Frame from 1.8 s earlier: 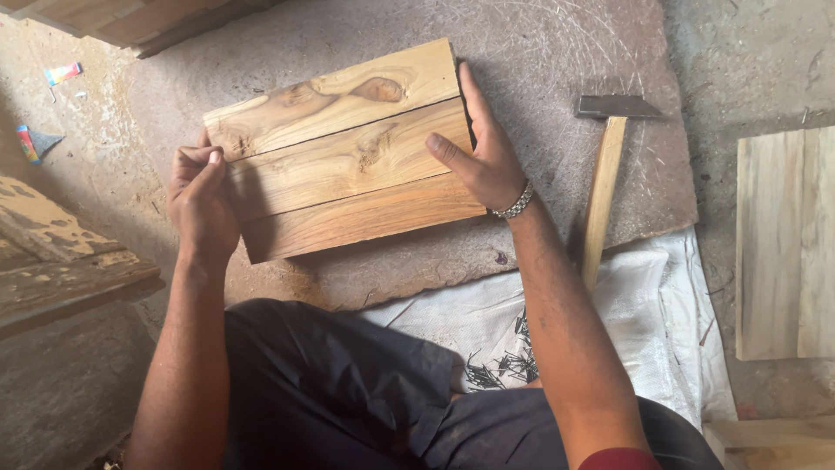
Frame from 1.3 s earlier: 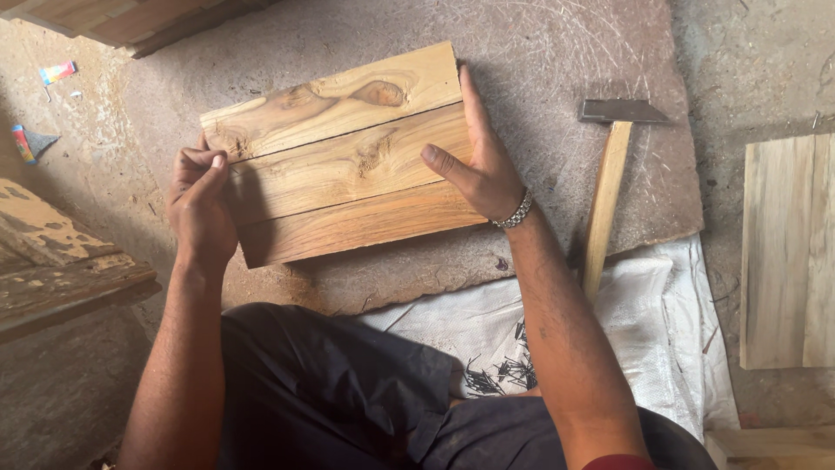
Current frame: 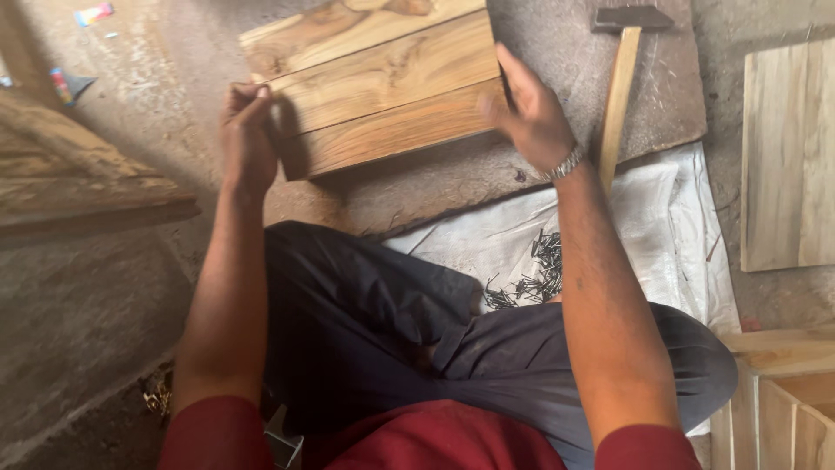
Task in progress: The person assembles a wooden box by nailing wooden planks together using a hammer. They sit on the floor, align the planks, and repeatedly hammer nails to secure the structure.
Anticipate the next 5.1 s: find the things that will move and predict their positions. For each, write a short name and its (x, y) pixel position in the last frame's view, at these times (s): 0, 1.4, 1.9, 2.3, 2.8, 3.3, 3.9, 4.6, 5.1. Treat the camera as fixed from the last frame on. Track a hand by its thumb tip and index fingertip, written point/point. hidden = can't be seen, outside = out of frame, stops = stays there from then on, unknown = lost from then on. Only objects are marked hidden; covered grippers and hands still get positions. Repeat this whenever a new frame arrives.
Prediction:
left hand: (264, 90)/(258, 92) (283, 91)/(293, 95) (283, 99)/(281, 100) (243, 98)/(246, 99) (475, 100)/(477, 94) (499, 97)/(498, 93) (495, 94)/(496, 91) (494, 85)/(496, 78) (489, 85)/(493, 83)
right hand: (478, 102)/(502, 42) (478, 138)/(498, 80) (489, 139)/(507, 90) (491, 139)/(510, 98) (498, 122)/(515, 94) (500, 128)/(512, 98) (568, 155)/(587, 133) (504, 114)/(507, 95) (578, 109)/(601, 100)

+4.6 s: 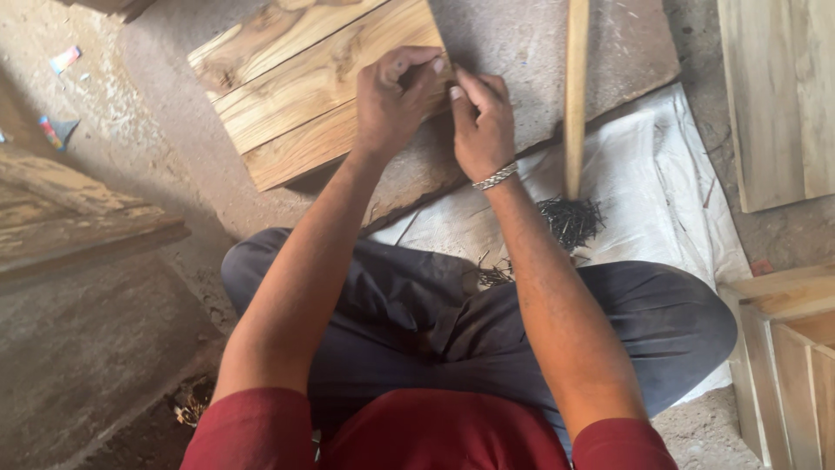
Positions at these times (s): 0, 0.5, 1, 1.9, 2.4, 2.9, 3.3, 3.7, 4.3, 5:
wooden plank box: (324, 81) (322, 81) (315, 79) (324, 86) (325, 89) (322, 90) (327, 92) (329, 97) (330, 90) (339, 82)
wooden-handled hammer: (577, 72) (574, 49) (566, 55) (518, 100) (510, 110) (493, 107) (500, 115) (721, 93) (524, 120) (577, 128)
left hand: (436, 63)/(437, 55) (433, 64)/(437, 61) (443, 69)/(445, 63) (456, 82)/(421, 9) (454, 83)/(418, 8) (466, 99)/(410, 10) (465, 117)/(415, 14) (459, 114)/(414, 20) (455, 113)/(417, 20) (460, 101)/(407, 31)
right hand: (456, 91)/(458, 71) (530, 73)/(553, 60) (540, 85)/(547, 71) (487, 202)/(514, 145) (486, 206)/(507, 152) (482, 201)/(499, 142) (489, 207)/(506, 140) (495, 213)/(505, 157) (503, 202)/(517, 152) (520, 189)/(568, 130)

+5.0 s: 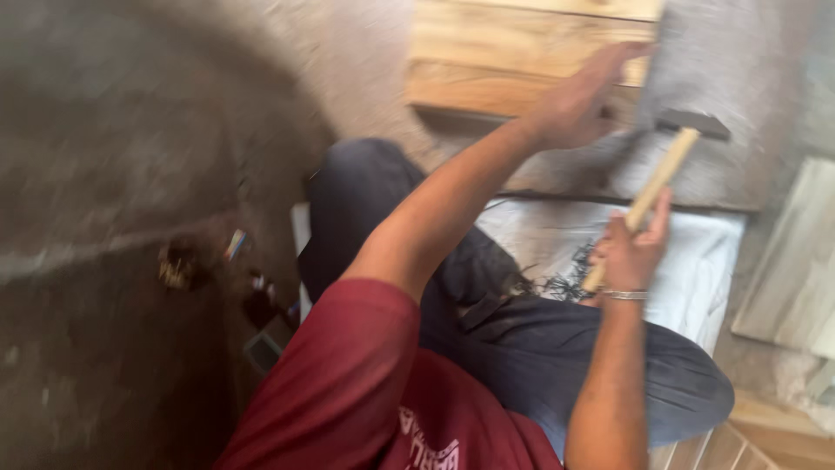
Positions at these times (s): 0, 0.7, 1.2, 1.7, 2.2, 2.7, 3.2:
wooden plank box: (532, 42) (502, 23) (500, 21) (516, 22) (508, 18) (530, 5) (662, 98)
wooden-handled hammer: (655, 185) (644, 165) stops
left hand: (609, 115)/(640, 36) (394, 41)/(394, 51) (400, 48)/(395, 57) (395, 39)/(390, 35) (395, 23)/(399, 23) outside (630, 131)/(710, 72)
right hand: (607, 209)/(662, 182) (435, 106)/(433, 73) (425, 94)/(422, 72) (557, 60)/(589, 32) (601, 39)/(611, 32) (571, 113)/(570, 111) (532, 134)/(517, 124)

